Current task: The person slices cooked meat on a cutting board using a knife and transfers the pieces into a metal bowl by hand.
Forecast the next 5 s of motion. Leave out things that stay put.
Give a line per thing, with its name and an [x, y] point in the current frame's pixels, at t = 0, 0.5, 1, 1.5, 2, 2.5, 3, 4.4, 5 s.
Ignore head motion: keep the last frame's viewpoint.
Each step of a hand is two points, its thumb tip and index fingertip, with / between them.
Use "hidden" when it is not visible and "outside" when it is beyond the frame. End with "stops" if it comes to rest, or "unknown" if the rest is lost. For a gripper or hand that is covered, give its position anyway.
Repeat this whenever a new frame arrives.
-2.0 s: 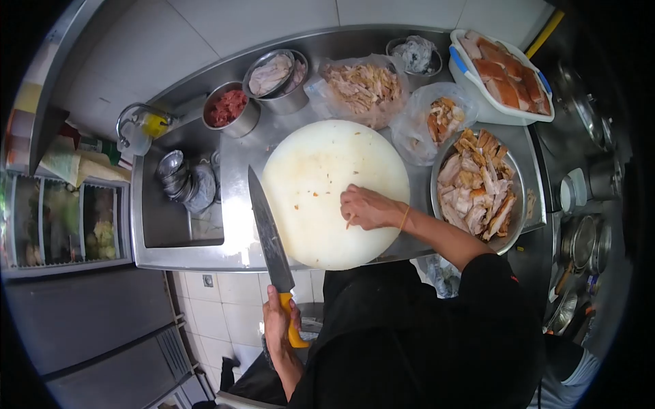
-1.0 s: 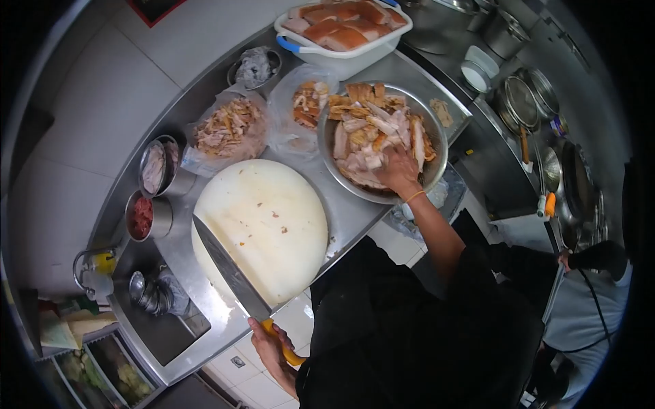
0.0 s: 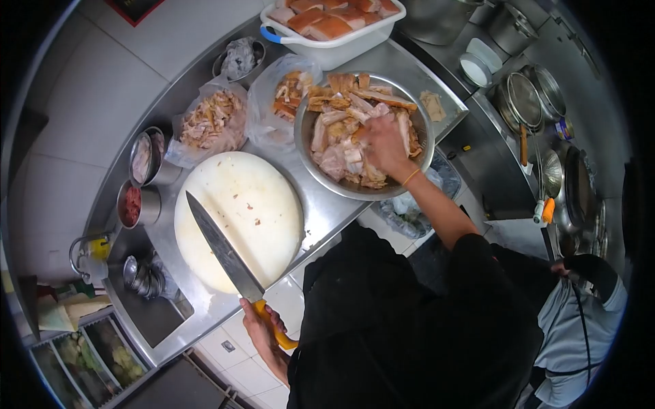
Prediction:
yellow-handled knife: [235, 270] [246, 263] [247, 263] [243, 273] [244, 271] [246, 284] [270, 287] [280, 286] [283, 286]
pale piece of cooked meat: hidden hidden hidden hidden [335, 145] [249, 203] [255, 244] [247, 234] [248, 234]
left hand: [238, 299]/[267, 309] [250, 294]/[281, 304] [251, 295]/[282, 305] [245, 302]/[275, 311] [248, 304]/[279, 314] [251, 314]/[282, 326] [282, 327]/[299, 340] [292, 329]/[304, 344] [295, 326]/[308, 342]
right hand: [367, 151]/[362, 135] [357, 131]/[360, 128] [348, 178]/[331, 162] [383, 142]/[383, 120] [335, 144]/[339, 145] [267, 203]/[261, 198] [261, 234]/[251, 226] [263, 233]/[256, 225] [264, 229]/[260, 224]

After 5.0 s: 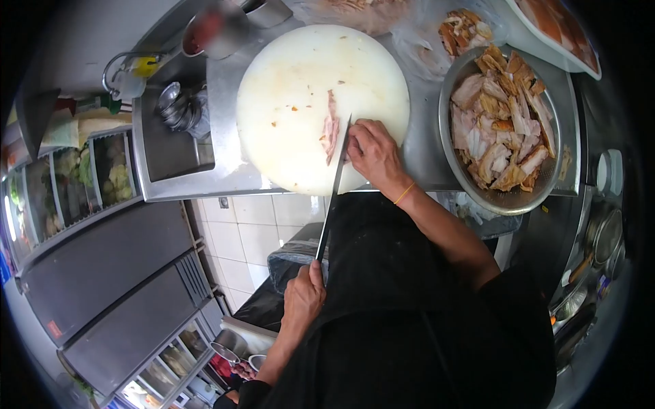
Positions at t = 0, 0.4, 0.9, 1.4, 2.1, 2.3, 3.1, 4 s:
yellow-handled knife: [331, 208] [335, 176] [339, 166] [342, 159] [316, 161] [297, 169] [295, 204] [316, 180]
pale piece of cooked meat: [337, 136] [336, 134] [337, 134] [337, 134] [343, 131] [349, 132] [331, 141] [324, 104]
left hand: [316, 258]/[315, 277] [315, 237]/[315, 254] [320, 225]/[318, 243] [324, 215]/[323, 235] [300, 218]/[308, 242] [285, 218]/[296, 248] [276, 232]/[292, 260] [289, 204]/[298, 238]
right hand: [354, 140]/[353, 132] [360, 141]/[357, 135] [362, 144]/[358, 139] [364, 146]/[361, 142] [358, 150]/[351, 134] [403, 125]/[400, 114] [327, 163]/[317, 127] [320, 101]/[321, 96]

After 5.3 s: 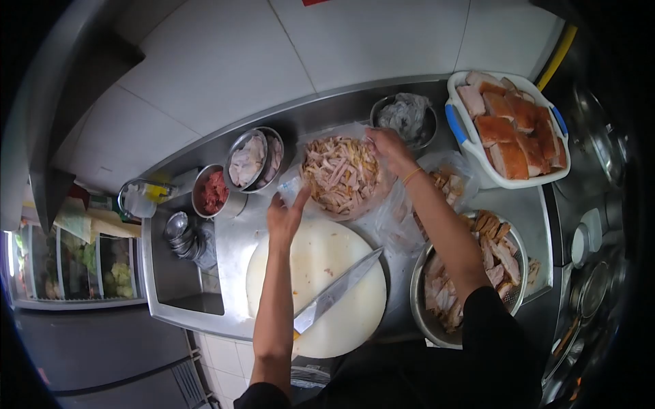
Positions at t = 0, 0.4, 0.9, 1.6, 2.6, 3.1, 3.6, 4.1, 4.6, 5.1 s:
yellow-handled knife: [324, 300] [324, 300] [324, 300] [324, 300] [324, 300] [319, 294] [320, 294] [332, 300] [302, 346] [308, 355]
large plastic bag of sliced meat: [341, 173] [327, 149] [333, 173] [336, 177] [337, 202] stops
browned rectangular piece of meat: hidden hidden hidden hidden hidden hidden [461, 258] [447, 278] [334, 325] [331, 334]
left hand: [303, 190]/[283, 193] [242, 125]/[254, 120] [255, 177]/[255, 172] [299, 173]/[283, 157] [292, 329]/[278, 313] [290, 345]/[281, 336] [291, 346]/[281, 336] [313, 359]/[307, 355] [291, 385]/[301, 395] [297, 393]/[304, 402]
right hand: [365, 129]/[365, 140] [368, 57]/[355, 65] [394, 136]/[404, 137] [377, 191]/[356, 150] [457, 260]/[459, 235] [455, 282]/[463, 261] [458, 259]/[455, 250] [451, 276]/[446, 270] [356, 329]/[347, 316] [337, 332]/[329, 323]

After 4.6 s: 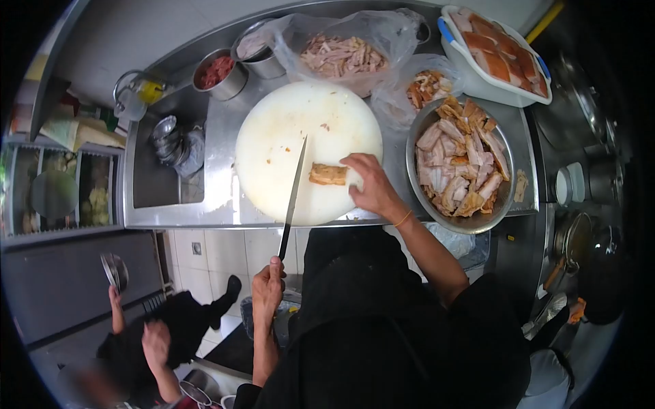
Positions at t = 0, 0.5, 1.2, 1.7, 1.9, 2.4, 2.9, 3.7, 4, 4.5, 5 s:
yellow-handled knife: [289, 218] [293, 233] [304, 226] [301, 243] [310, 214] [305, 238] [304, 239] [301, 218] [310, 226] [285, 213] [311, 213]
browned rectangular piece of meat: [330, 175] [324, 185] [319, 184] [321, 182] [321, 182] [324, 175] [324, 176] [327, 167] stops
left hand: [275, 257]/[284, 279] [281, 271]/[286, 293] [288, 258]/[288, 281] [284, 283]/[284, 306] [293, 253]/[293, 276] [288, 278]/[288, 299] [284, 279]/[284, 301] [280, 267]/[282, 292] [291, 267]/[289, 289] [276, 260]/[282, 290] [289, 250]/[294, 282]
right hand: [352, 184]/[345, 164] [333, 183]/[325, 170] [329, 183]/[326, 176] [331, 182]/[330, 175] [333, 183]/[329, 177] [337, 183]/[331, 178] [340, 185]/[335, 183] [345, 173]/[340, 167] [355, 172]/[351, 161] [343, 160]/[336, 146] [443, 153]/[439, 142]

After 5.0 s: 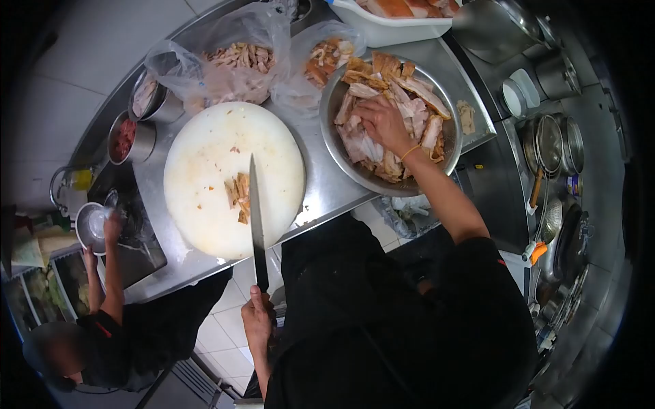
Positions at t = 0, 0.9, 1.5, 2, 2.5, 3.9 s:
yellow-handled knife: [258, 238] [251, 231] [247, 231] [243, 233] [243, 268] [215, 193]
yellowish slab of cooked meat: hidden [377, 126] [364, 127] hidden hidden hidden
left hand: [250, 286]/[270, 310] [246, 278]/[266, 302] [250, 278]/[268, 300] [240, 286]/[267, 304] [226, 308]/[253, 326] [208, 218]/[236, 243]
right hand: [366, 121]/[357, 112] [382, 128]/[373, 112] [361, 125]/[363, 116] [322, 141]/[315, 127] [245, 178]/[234, 165] [268, 55]/[264, 46]

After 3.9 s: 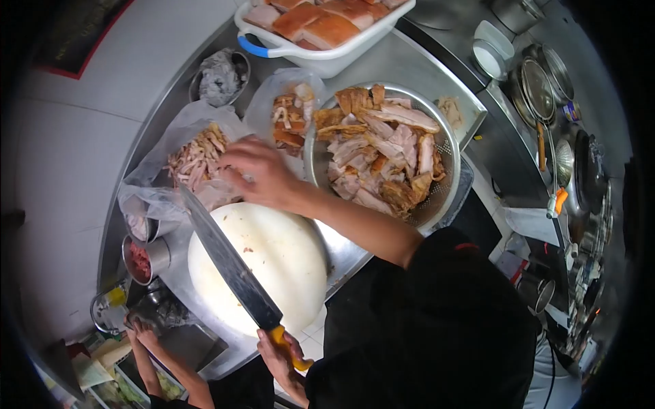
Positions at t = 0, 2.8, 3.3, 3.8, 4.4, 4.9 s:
long strip of pork belly: hidden hidden [352, 197] [351, 198] [349, 199] [333, 217]

